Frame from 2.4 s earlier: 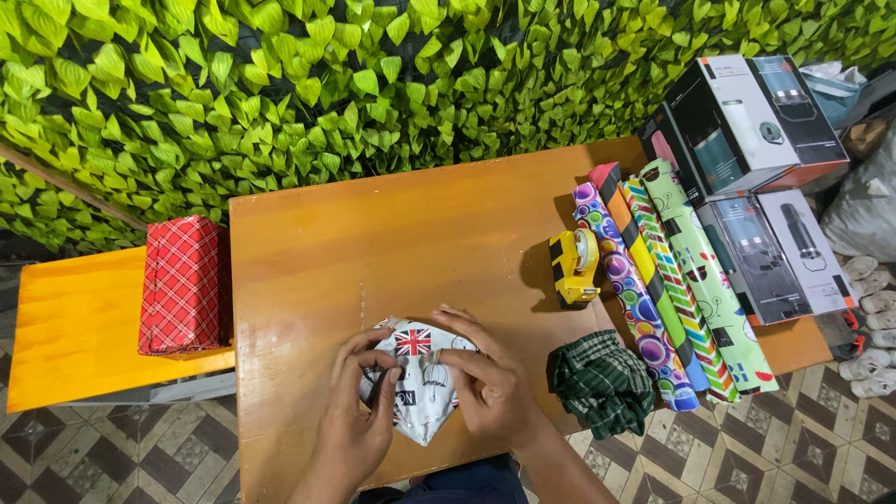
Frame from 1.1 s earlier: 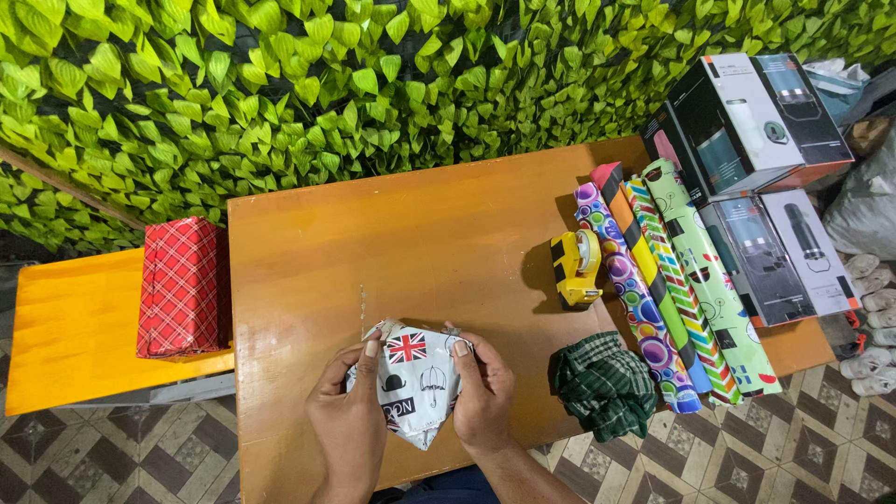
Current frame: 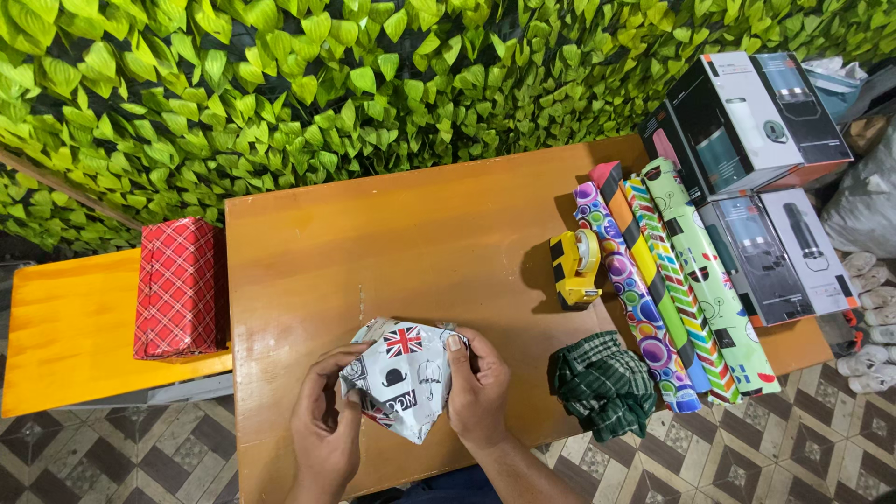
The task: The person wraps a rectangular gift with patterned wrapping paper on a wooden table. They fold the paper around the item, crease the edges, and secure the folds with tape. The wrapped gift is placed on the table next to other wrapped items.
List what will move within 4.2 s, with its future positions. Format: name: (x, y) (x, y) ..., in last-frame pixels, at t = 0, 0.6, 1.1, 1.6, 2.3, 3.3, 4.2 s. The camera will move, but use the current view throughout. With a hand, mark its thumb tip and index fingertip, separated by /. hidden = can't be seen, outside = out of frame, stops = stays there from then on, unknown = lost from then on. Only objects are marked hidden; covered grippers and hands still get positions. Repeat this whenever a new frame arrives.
gift in white London-print wrapping paper: (402, 378) (398, 379) (403, 376) (400, 377) (400, 377) (412, 369) (369, 348)
left hand: (352, 394)/(354, 362) (356, 379)/(352, 362) (352, 377)/(352, 352) (351, 378)/(339, 361) (351, 361)/(354, 346) (404, 368)/(358, 340) (365, 426)/(348, 399)
right hand: (453, 343)/(437, 339) (448, 345)/(434, 336) (452, 342)/(437, 336) (451, 342)/(437, 333) (450, 343)/(436, 334) (464, 276)/(455, 275) (434, 442)/(434, 392)

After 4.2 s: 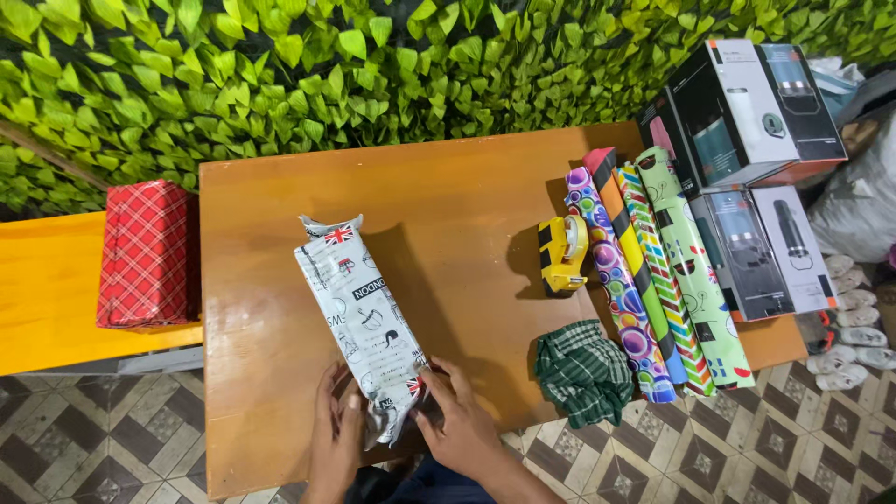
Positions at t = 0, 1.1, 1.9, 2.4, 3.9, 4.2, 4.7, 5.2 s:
gift in white London-print wrapping paper: (363, 322) (368, 328) (370, 314) (367, 321) (368, 293) stops
left hand: (353, 399)/(338, 372) (360, 443)/(343, 384) (398, 415)/(409, 410) (308, 459)/(314, 445) (383, 361)/(355, 320) (384, 360)/(350, 318) (381, 369)/(346, 352) (390, 394)/(359, 380)
right hand: (422, 419)/(426, 370) (373, 331)/(415, 293) (370, 320)/(395, 304) (406, 342)/(420, 300) (390, 356)/(409, 310) (402, 352)/(421, 307) (404, 349)/(430, 332) (410, 343)/(431, 342)

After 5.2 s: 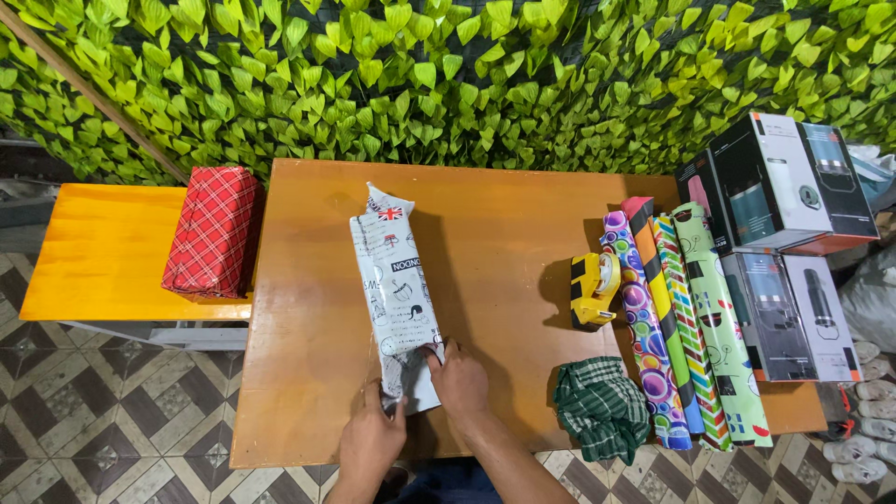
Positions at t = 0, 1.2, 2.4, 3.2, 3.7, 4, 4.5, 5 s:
gift in white London-print wrapping paper: (395, 294) (393, 298) (395, 299) (394, 299) (375, 302) stops
left hand: (402, 399)/(374, 382) (386, 396)/(375, 403) (396, 367)/(376, 367) (417, 373)/(408, 314) (418, 360)/(416, 310) stops
right hand: (426, 353)/(446, 355) (424, 356)/(443, 359) (435, 374)/(452, 382) (446, 389)/(451, 390) (444, 361)/(451, 344) (449, 364)/(455, 354) (459, 371)/(463, 368) (464, 377)/(468, 370)

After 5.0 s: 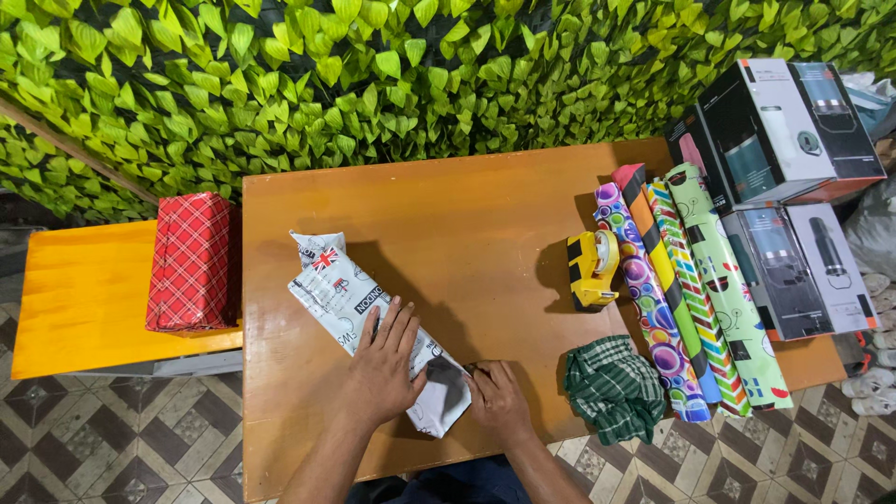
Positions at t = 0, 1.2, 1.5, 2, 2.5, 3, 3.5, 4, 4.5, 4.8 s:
left hand: (426, 368)/(410, 318) (431, 369)/(415, 317) (432, 369)/(415, 316) (433, 368)/(415, 316) (433, 367)/(415, 316) (420, 390)/(406, 337) (417, 388)/(402, 339) (419, 394)/(404, 338) (420, 392)/(405, 336) (440, 433)/(439, 384)
right hand: (469, 378)/(473, 370) (423, 425)/(415, 402) (431, 423)/(426, 412) (440, 437)/(442, 425) (446, 444)/(450, 436) (468, 389)/(480, 370) (434, 410)/(434, 383) (435, 399)/(425, 375) (435, 412)/(431, 378) (451, 420)/(437, 381)

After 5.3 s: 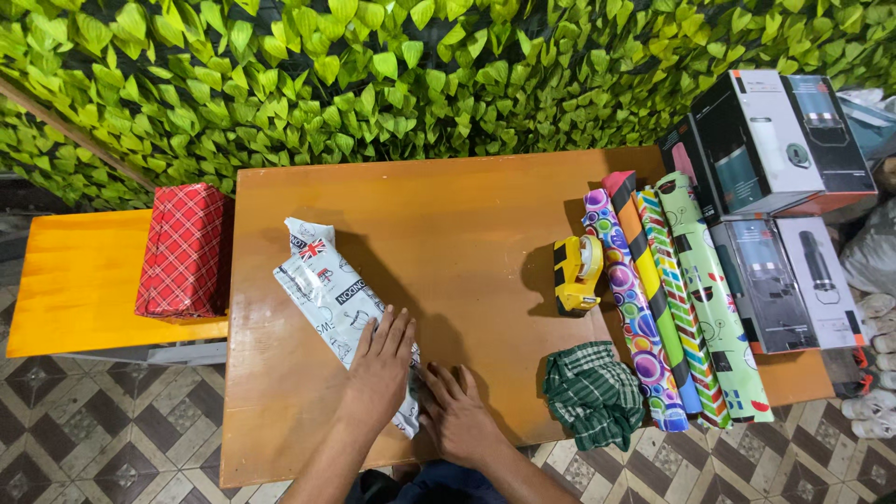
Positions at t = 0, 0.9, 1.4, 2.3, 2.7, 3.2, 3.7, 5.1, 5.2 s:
left hand: (401, 364)/(406, 319) (399, 355)/(398, 312) (376, 396)/(378, 354) (381, 392)/(380, 357) (381, 395)/(377, 356) (389, 391)/(377, 352) (393, 375)/(380, 338) (395, 420)/(379, 396) (403, 430)/(396, 404)
right hand: (422, 415)/(421, 383) (394, 451)/(402, 406) (398, 405)/(401, 390) (415, 398)/(425, 391) (419, 404)/(424, 389) (424, 394)/(427, 384) (408, 390)/(413, 373) (423, 411)/(428, 393) (422, 416)/(429, 398)

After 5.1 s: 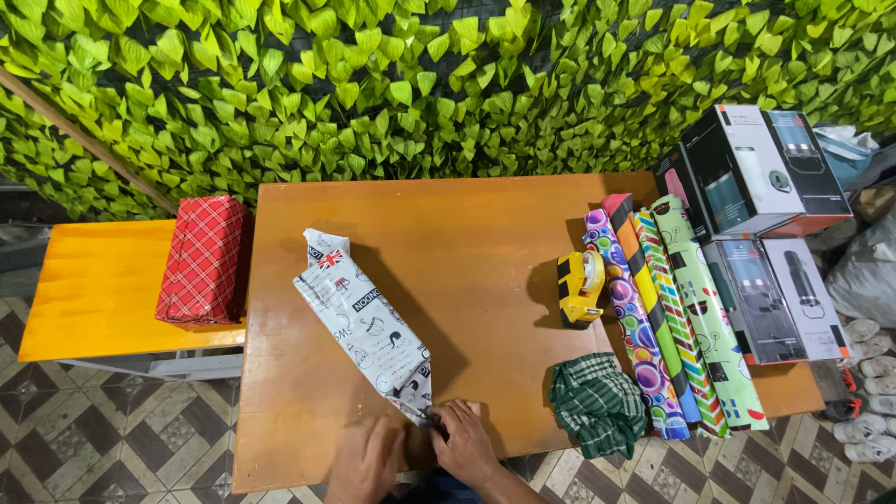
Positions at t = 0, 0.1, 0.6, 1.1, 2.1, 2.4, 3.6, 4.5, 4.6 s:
gift in white London-print wrapping paper: (363, 318) (361, 320) (359, 321) (362, 321) (406, 333) (409, 332) (402, 334) stops
left hand: (402, 435)/(387, 410) (409, 446)/(403, 420) (418, 440)/(411, 416) (414, 436)/(397, 417) (363, 428)/(352, 409) (367, 436)/(352, 424) (376, 431)/(370, 414) (392, 434)/(389, 422) (391, 429)/(393, 426)
right hand: (429, 427)/(434, 408) (428, 431)/(434, 414) (432, 423)/(440, 409) (445, 396)/(448, 374) (399, 413)/(407, 364) (399, 409)/(407, 362) (398, 413)/(406, 366) (408, 415)/(427, 353) (410, 411)/(429, 354)

